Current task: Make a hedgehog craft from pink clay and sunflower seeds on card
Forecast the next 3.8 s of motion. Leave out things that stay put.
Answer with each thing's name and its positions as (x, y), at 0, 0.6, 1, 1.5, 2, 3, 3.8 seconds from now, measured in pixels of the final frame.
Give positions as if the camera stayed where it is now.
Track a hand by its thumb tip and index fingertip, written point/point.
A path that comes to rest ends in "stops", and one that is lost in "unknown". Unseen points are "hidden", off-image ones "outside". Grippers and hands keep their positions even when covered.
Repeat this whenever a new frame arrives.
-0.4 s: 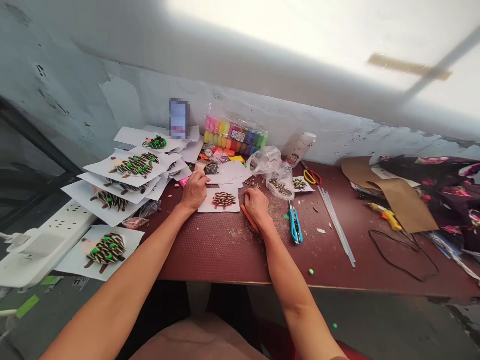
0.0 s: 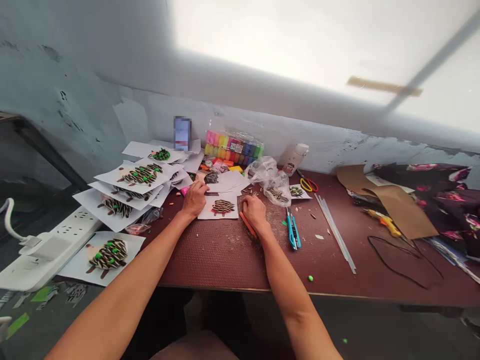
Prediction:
small bag of pink clay: (185, 191) (190, 191) (193, 190) (198, 190) (203, 188) (218, 201) (219, 201)
left hand: (201, 191)/(211, 191) (196, 190)/(204, 185) (195, 191)/(202, 183) (191, 191)/(199, 185) (205, 184)/(206, 179) (227, 198)/(225, 199) (226, 194)/(224, 198)
right hand: (246, 202)/(242, 202) (246, 202)/(242, 202) (246, 202)/(243, 202) (246, 202)/(243, 202) (243, 198)/(240, 198) (230, 196)/(231, 205) (228, 196)/(228, 202)

